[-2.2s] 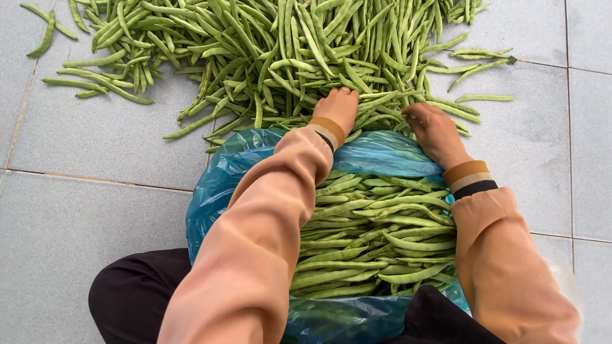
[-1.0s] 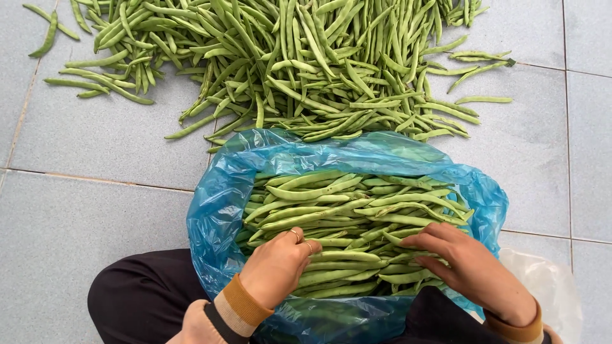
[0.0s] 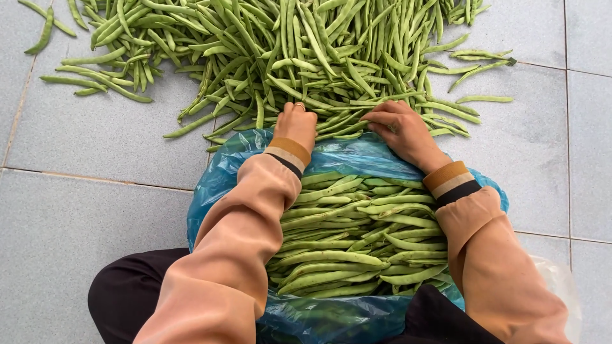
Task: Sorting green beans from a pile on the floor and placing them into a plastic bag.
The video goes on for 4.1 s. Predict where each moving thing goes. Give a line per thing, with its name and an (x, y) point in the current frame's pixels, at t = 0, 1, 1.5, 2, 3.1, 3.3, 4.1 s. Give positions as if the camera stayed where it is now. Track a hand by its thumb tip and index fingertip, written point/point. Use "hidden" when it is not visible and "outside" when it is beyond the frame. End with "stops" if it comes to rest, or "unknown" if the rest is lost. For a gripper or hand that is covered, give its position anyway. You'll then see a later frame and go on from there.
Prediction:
left hand: (313, 130)/(309, 125) (308, 254)/(317, 248) (319, 126)/(321, 121) (306, 122)/(309, 117) (330, 246)/(330, 232) (330, 188)/(328, 183) (315, 134)/(317, 135)
right hand: (367, 126)/(363, 119) (465, 250)/(469, 245) (358, 142)/(341, 128) (372, 152)/(367, 142) (396, 220)/(402, 199) (404, 220)/(412, 212) (385, 126)/(382, 116)

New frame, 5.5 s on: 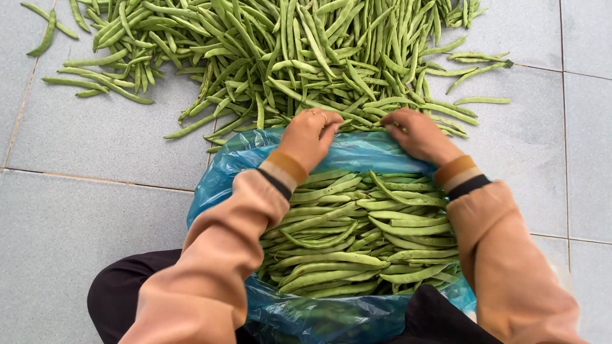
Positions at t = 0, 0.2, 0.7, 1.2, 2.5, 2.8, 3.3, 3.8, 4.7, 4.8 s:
pale green bean pod: hidden hidden hidden hidden hidden hidden (320, 105) (363, 236) (337, 230) (337, 230)
curved green bean pod: hidden hidden hidden hidden hidden hidden (457, 94) (407, 219) (412, 219) (412, 219)
left hand: (336, 125)/(340, 121) (319, 124)/(323, 117) (328, 116)/(329, 114) (350, 212)/(354, 200) (330, 119)/(337, 111) (313, 109)/(317, 104) (280, 121)/(289, 109) (316, 245)/(334, 228) (352, 120)/(344, 119) (349, 120)/(343, 122)
right hand: (387, 129)/(383, 124) (386, 130)/(378, 125) (394, 135)/(390, 126) (443, 225)/(434, 209) (389, 120)/(382, 108) (383, 126)/(382, 114) (449, 101)/(454, 92) (409, 239)/(395, 227) (381, 127)/(374, 119) (380, 129)/(374, 121)

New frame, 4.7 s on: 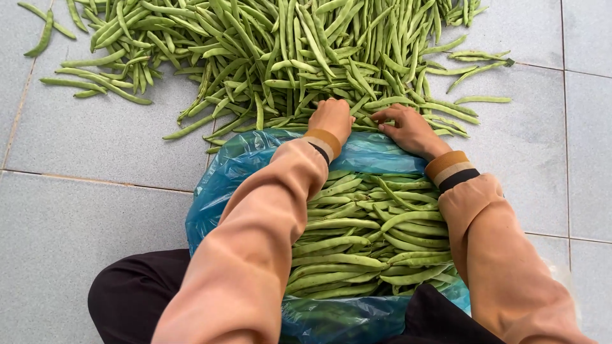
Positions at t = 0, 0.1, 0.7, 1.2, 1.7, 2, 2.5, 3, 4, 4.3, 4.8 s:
green bean pod: hidden hidden (329, 107) (345, 268) hidden hidden hidden hidden hidden hidden hidden
green bean pod: (387, 101) (387, 102) (397, 103) (421, 236) (422, 234) (422, 234) (422, 234) (422, 234) (422, 234) hidden hidden
left hand: (351, 120)/(342, 119) (348, 119)/(341, 122) (305, 127)/(305, 126) (308, 264)/(314, 260) (314, 228)/(315, 224) (338, 128)/(347, 132) (338, 113)/(339, 112) (355, 103)/(356, 97) (363, 190)/(367, 177) (341, 114)/(348, 110) (333, 126)/(335, 116)
right hand: (380, 127)/(373, 118) (379, 128)/(373, 121) (432, 93)/(428, 92) (452, 246)/(444, 231) (439, 166)/(435, 158) (390, 131)/(389, 124) (391, 133)/(391, 130) (397, 136)/(398, 132) (437, 161)/(433, 154) (382, 132)/(381, 122) (385, 134)/(386, 123)

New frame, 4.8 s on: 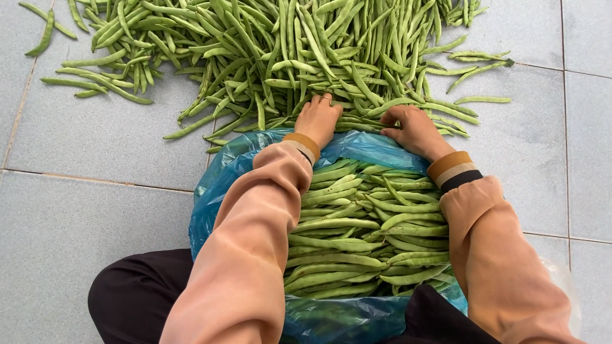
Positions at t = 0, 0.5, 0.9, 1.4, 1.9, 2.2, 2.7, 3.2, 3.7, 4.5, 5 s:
green bean pod: hidden (344, 100) (353, 182) (355, 228) stops
green bean pod: hidden (387, 107) (423, 204) hidden hidden hidden hidden hidden hidden hidden hidden
long pale bean pod: hidden hidden hidden hidden hidden hidden (339, 114) (325, 121) (342, 254) (343, 255) (334, 254)
long green bean pod: hidden hidden hidden hidden hidden hidden hidden (400, 104) (414, 256) (407, 251) (407, 251)
left hand: (331, 126)/(333, 117) (339, 105)/(341, 100) (332, 182)/(340, 181) (360, 159)/(355, 151) (331, 110)/(331, 107) (327, 108)/(327, 111) (312, 112)/(317, 110) (291, 136)/(293, 133) (302, 266)/(307, 253) (305, 265)/(308, 253) (310, 165)/(310, 147)
right hand: (383, 134)/(383, 123) (402, 126)/(406, 114) (443, 220)/(436, 208) (417, 133)/(411, 125) (388, 125)/(383, 112) (387, 125)/(386, 118) (384, 121)/(385, 114) (425, 116)/(422, 110) (420, 267)/(422, 264) (472, 208)/(495, 216) (409, 182)/(408, 183)

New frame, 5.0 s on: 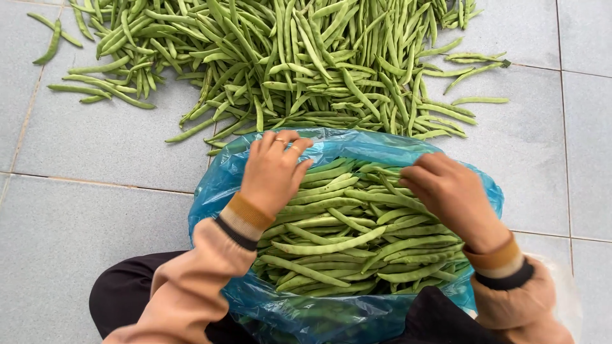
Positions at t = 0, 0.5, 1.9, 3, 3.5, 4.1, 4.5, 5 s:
long pale bean pod: hidden hidden hidden hidden (318, 89) (326, 215) (317, 207) (317, 207)
green bean pod: hidden hidden hidden hidden (428, 72) (388, 206) (387, 213) hidden
left hand: (310, 160)/(309, 142) (322, 161)/(321, 164) (286, 188)/(292, 180) (306, 72)/(305, 69) (293, 103)/(293, 94) (278, 225)/(284, 225) (289, 205)/(296, 190) (297, 84)/(316, 81)
right hand: (406, 175)/(405, 175) (397, 110)/(390, 101) (420, 189)/(407, 178) (396, 122)/(397, 116) (435, 88)/(436, 77) (424, 226)/(413, 205) (423, 239)/(409, 223) (377, 74)/(358, 69)

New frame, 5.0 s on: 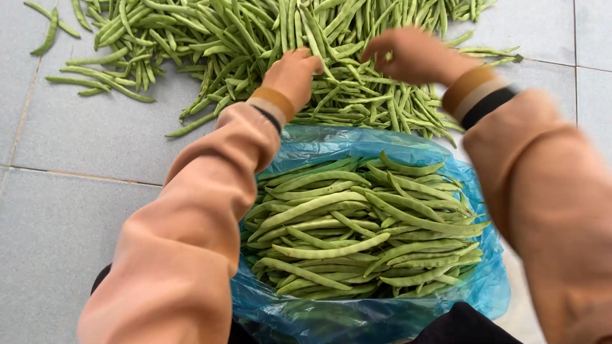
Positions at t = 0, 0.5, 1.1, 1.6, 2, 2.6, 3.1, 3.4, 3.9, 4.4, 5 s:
wavy green bean pod: hidden (342, 82) (341, 194) (342, 186) (324, 182) stops
thick pale bean pod: hidden hidden hidden hidden hidden (306, 111) (344, 208) (354, 206) (357, 218) (341, 216) (341, 216)
dark green bean pod: hidden hidden hidden hidden hidden (408, 90) (411, 197) (408, 196) (417, 194) stops
light green bean pod: hidden hidden hidden hidden hidden (284, 70) (284, 70) (284, 70) (284, 70) (289, 68) (285, 131)
left hand: (299, 76)/(319, 73) (329, 94)/(330, 96) (292, 196)/(296, 190) (314, 184)/(319, 187) (280, 98)/(266, 78) (279, 128)/(279, 125) (298, 225)/(303, 211) (329, 218)/(339, 202) (349, 215)/(344, 199) (293, 72)/(286, 69) (247, 146)/(253, 148)
right hand: (382, 65)/(362, 60) (362, 85)/(353, 78) (415, 189)/(401, 183) (416, 151)/(401, 150) (369, 120)/(356, 109) (415, 80)/(405, 67) (413, 197)/(407, 193) (419, 198)/(412, 196) (386, 122)/(374, 118) (385, 118)/(374, 112) (452, 135)/(433, 124)

